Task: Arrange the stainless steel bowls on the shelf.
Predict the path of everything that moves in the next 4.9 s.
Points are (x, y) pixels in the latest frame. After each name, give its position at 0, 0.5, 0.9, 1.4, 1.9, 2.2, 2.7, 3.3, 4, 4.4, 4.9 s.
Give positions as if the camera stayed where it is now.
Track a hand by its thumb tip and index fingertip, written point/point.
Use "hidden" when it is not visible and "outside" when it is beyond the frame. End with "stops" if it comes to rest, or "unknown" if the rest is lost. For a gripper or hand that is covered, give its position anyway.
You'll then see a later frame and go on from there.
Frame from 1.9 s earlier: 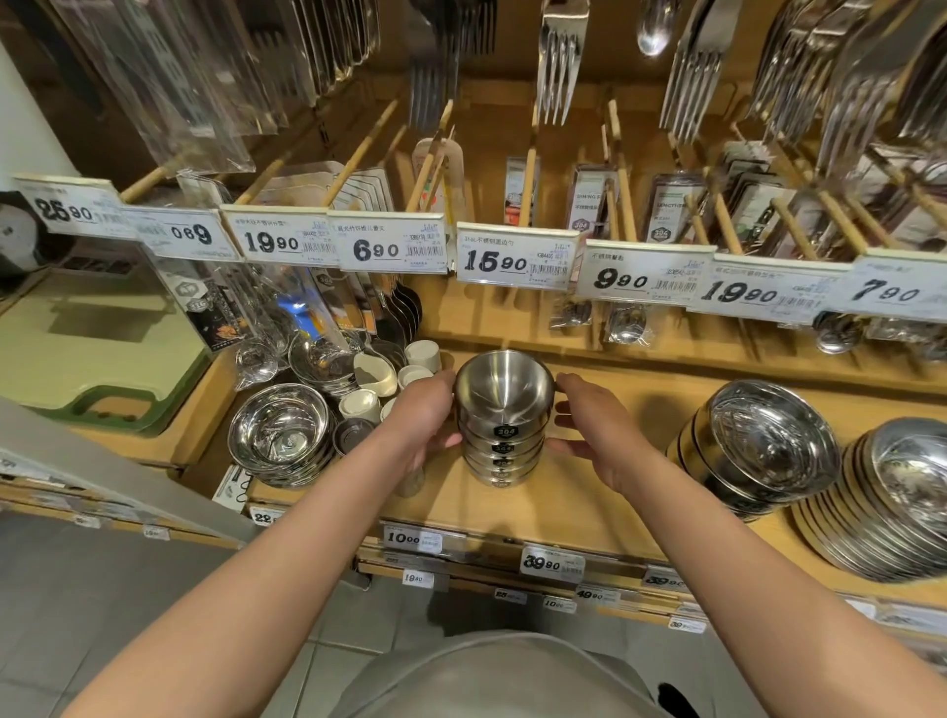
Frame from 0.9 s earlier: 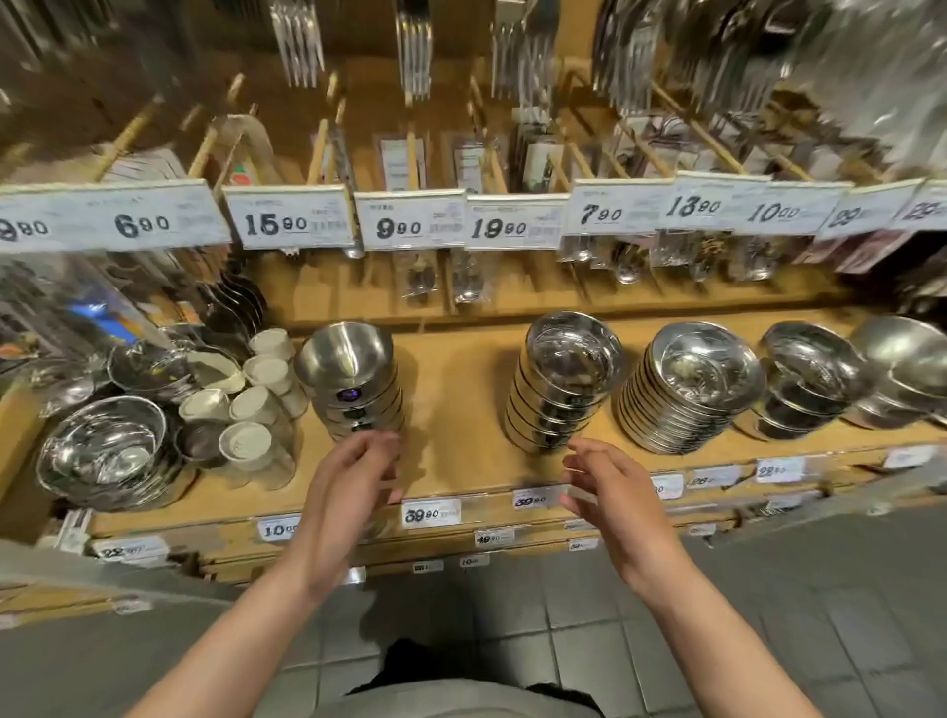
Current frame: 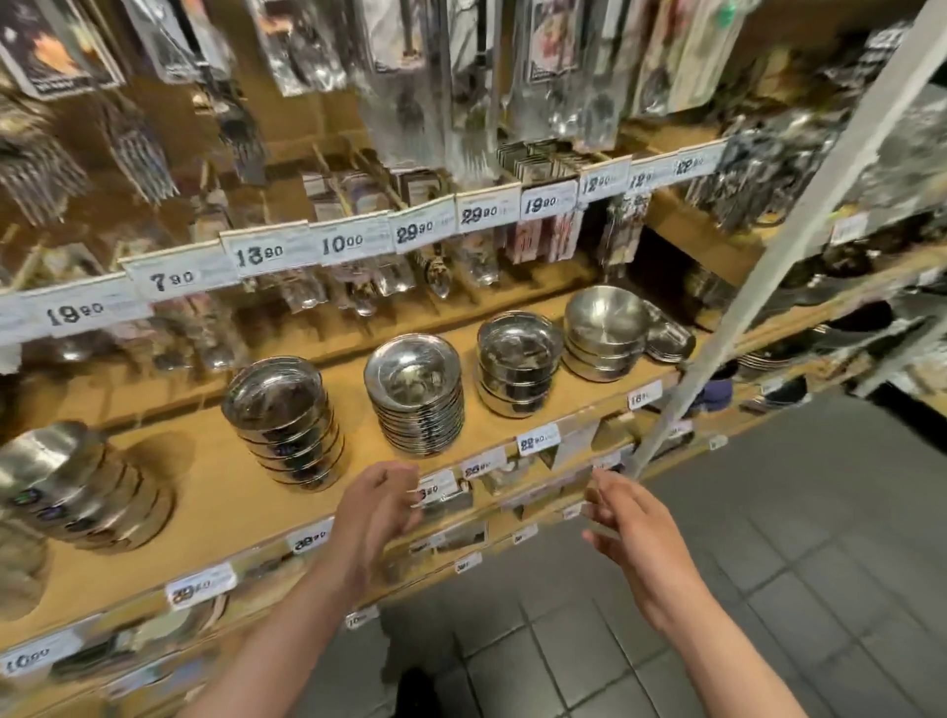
tall stack of small brushed steel bowls: (81, 486) (81, 486) (81, 486) (81, 486) (81, 486) (81, 486) (81, 486) (81, 486) (95, 476) (201, 459) (260, 453)
tall stack of small polished steel bowls: (284, 420) (284, 420) (284, 420) (284, 420) (286, 408) (284, 386) stops
left hand: (415, 471)/(418, 472) (267, 530)/(281, 522) (197, 532)/(207, 523) (235, 444)/(251, 427) (238, 410)/(271, 408) (240, 386)/(274, 389) (232, 414)/(256, 413) (71, 554)/(98, 551) (55, 510)/(83, 492) (161, 492)/(187, 480) (225, 477)/(246, 469)
right hand: (599, 477)/(582, 475) (457, 476)/(444, 477) (367, 469)/(355, 466) (346, 426)/(346, 414) (327, 399)/(313, 408) (328, 381)/(306, 391) (328, 404)/(311, 409) (181, 475)/(187, 482) (143, 453)/(140, 457) (243, 449)/(223, 455) (298, 447)/(277, 452)

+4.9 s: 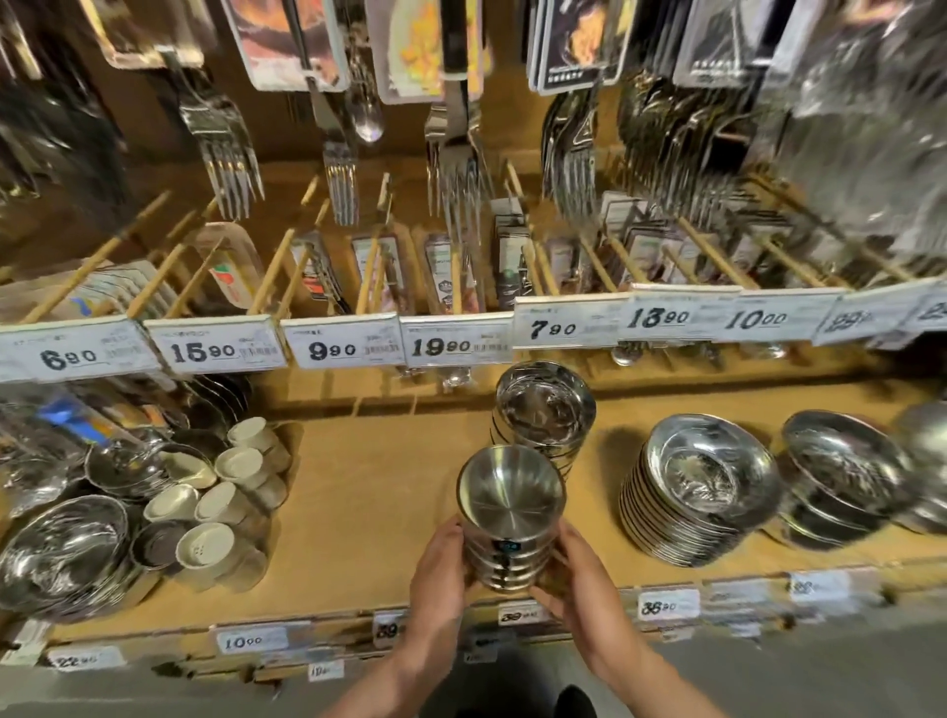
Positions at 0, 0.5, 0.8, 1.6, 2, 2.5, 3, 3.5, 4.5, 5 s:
tall stack of small brushed steel bowls: (511, 514) (488, 505) (474, 497) (483, 500) stops
stack of three polished steel bowls: (840, 477) (840, 477) (840, 477) (840, 477) (840, 477) (840, 477) (834, 474) (842, 475) (840, 474) (871, 490)
left hand: (465, 527)/(483, 521) (441, 517)/(469, 515) (419, 520)/(443, 513) (798, 672)/(797, 667) (902, 636)/(911, 640) (795, 490)/(776, 467) (786, 462)/(776, 459) (801, 471)/(799, 468) (786, 470)/(791, 465) (796, 478)/(839, 478)
right hand: (554, 522)/(525, 516) (533, 515)/(509, 507) (519, 509)/(497, 501) outside outside outside (898, 452)/(847, 452) (901, 448)/(855, 451) (880, 440)/(857, 452) (926, 457)/(894, 457)

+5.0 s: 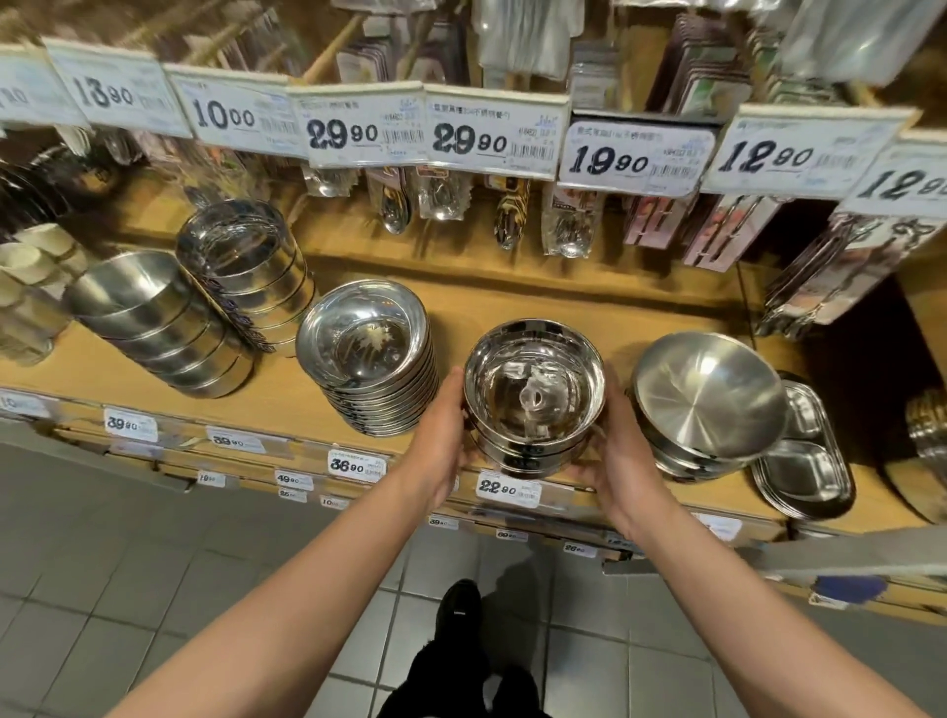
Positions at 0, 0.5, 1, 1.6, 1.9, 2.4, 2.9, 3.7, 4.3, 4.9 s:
stack of three polished steel bowls: (533, 395) (460, 468) (116, 603) outside outside (47, 331) (65, 291) (73, 264) (66, 261) (66, 261)
left hand: (460, 366)/(503, 376) (339, 437)/(406, 453) outside/(25, 616) outside outside outside/(5, 306) (0, 314)/outside (31, 295)/(52, 281) outside (1, 312)/(28, 309)
right hand: (600, 373)/(570, 367) (569, 430)/(509, 450) (183, 524)/(120, 555) outside (3, 372)/(25, 392) (81, 310)/(83, 310) (100, 308)/(94, 296) (85, 270)/(71, 268) (71, 335)/(76, 323) (99, 390)/(113, 376)

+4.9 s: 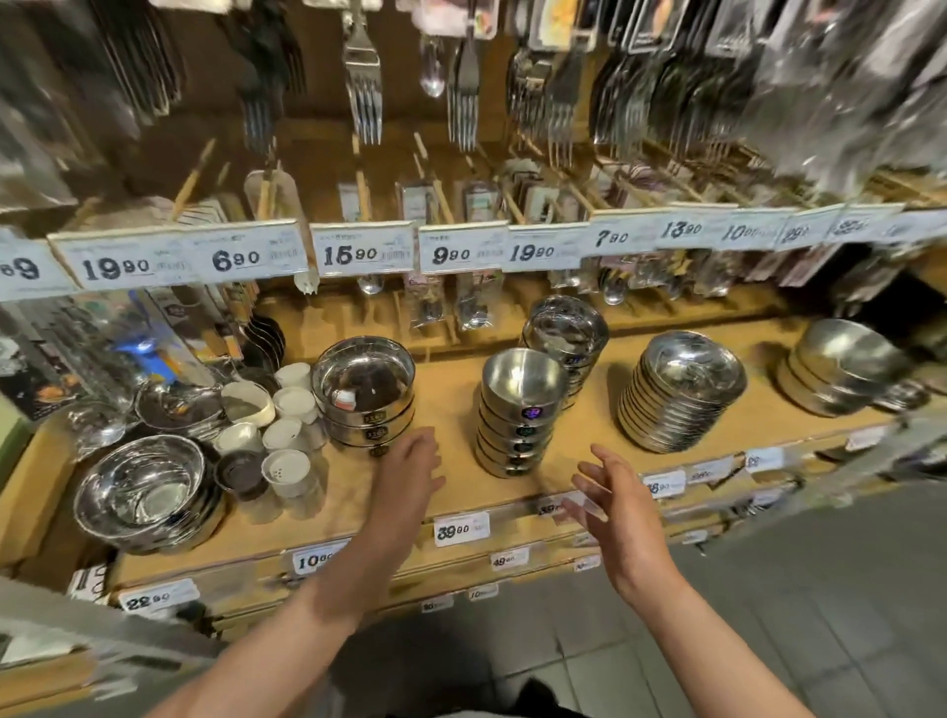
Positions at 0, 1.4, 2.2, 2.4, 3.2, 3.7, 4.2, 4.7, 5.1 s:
stack of many shallow steel dishes: (681, 389) (681, 389) (681, 389) (681, 389) (681, 389) (681, 389) (687, 383) (760, 392) (837, 388)
stack of wide brushed steel bowls: (839, 367) (839, 367) (853, 356) (826, 357) (717, 342) stops
left hand: (428, 432)/(434, 425) (766, 441)/(782, 445) (823, 350)/(830, 350) (802, 355)/(807, 355) (753, 404)/(751, 393) (647, 440)/(650, 433) (649, 368)/(645, 375) (716, 378)/(723, 378) (819, 367)/(822, 368)
right hand: (602, 453)/(586, 444) (899, 465)/(871, 460) (904, 344)/(871, 344) (865, 350)/(846, 345) (760, 363)/(744, 368) (722, 391)/(698, 388) (730, 362)/(697, 366) (827, 364)/(784, 369) (895, 368)/(868, 371)

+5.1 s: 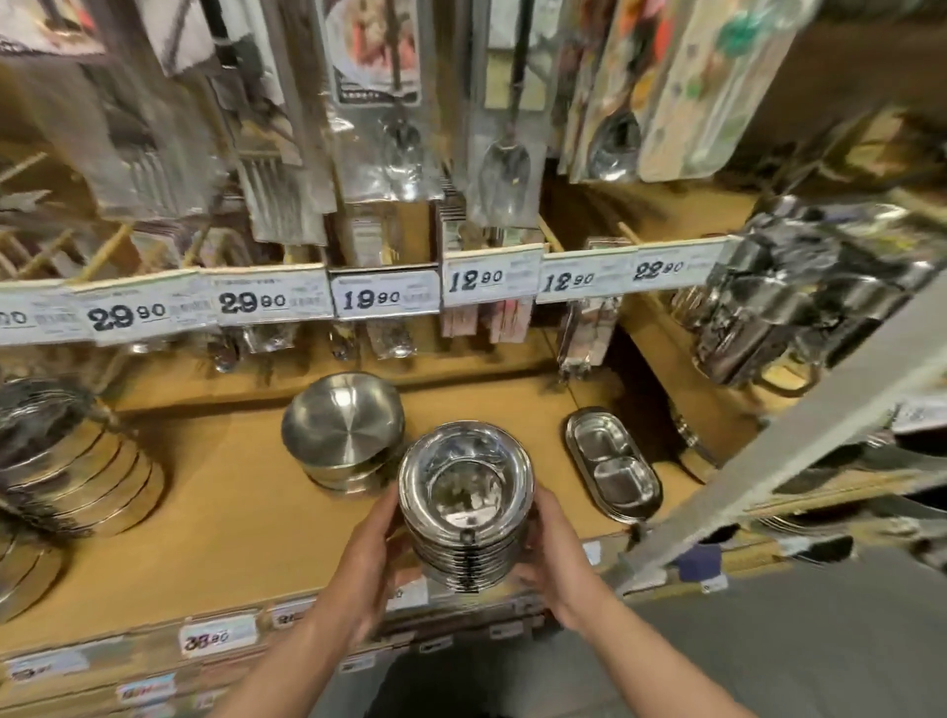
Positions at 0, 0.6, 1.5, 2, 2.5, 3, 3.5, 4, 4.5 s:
stack of many shallow steel dishes: (466, 503) (515, 417) stops
stack of wide brushed steel bowls: (345, 429) (345, 429) (345, 429) (345, 429) (324, 443) (202, 497) (178, 506) (168, 506) (168, 506)
left hand: (401, 481)/(430, 478) (471, 391)/(490, 399) (463, 401)/(490, 398) (295, 491)/(316, 482) (251, 447)/(283, 446) (128, 507)/(164, 506) (34, 596)/(65, 572) outside outside
right hand: (530, 482)/(492, 485) (561, 401)/(532, 407) (569, 405)/(545, 400) (451, 463)/(440, 459) (370, 413)/(355, 432) (260, 464)/(239, 475) (237, 510)/(240, 497) (103, 602)/(95, 612) (12, 574)/(8, 567)

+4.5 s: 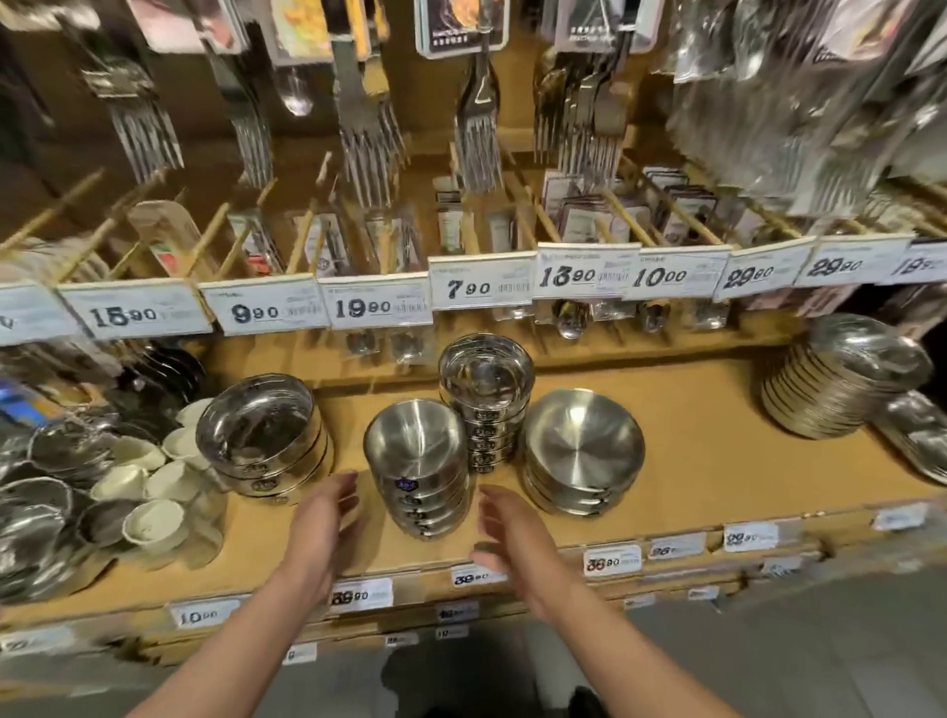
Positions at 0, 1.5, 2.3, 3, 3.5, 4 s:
tall stack of small brushed steel bowls: (420, 465) (466, 498) (780, 536) (727, 383) (690, 374) (686, 381)
left hand: (346, 476)/(363, 474) (399, 478)/(433, 472) (739, 489)/(759, 507) (708, 359)/(714, 369) (668, 353)/(681, 352) (673, 377)/(666, 378)
right hand: (491, 494)/(473, 490) (521, 490)/(488, 478) (899, 545)/(816, 514) (788, 372)/(767, 364) (742, 359)/(726, 358) (753, 383)/(722, 386)

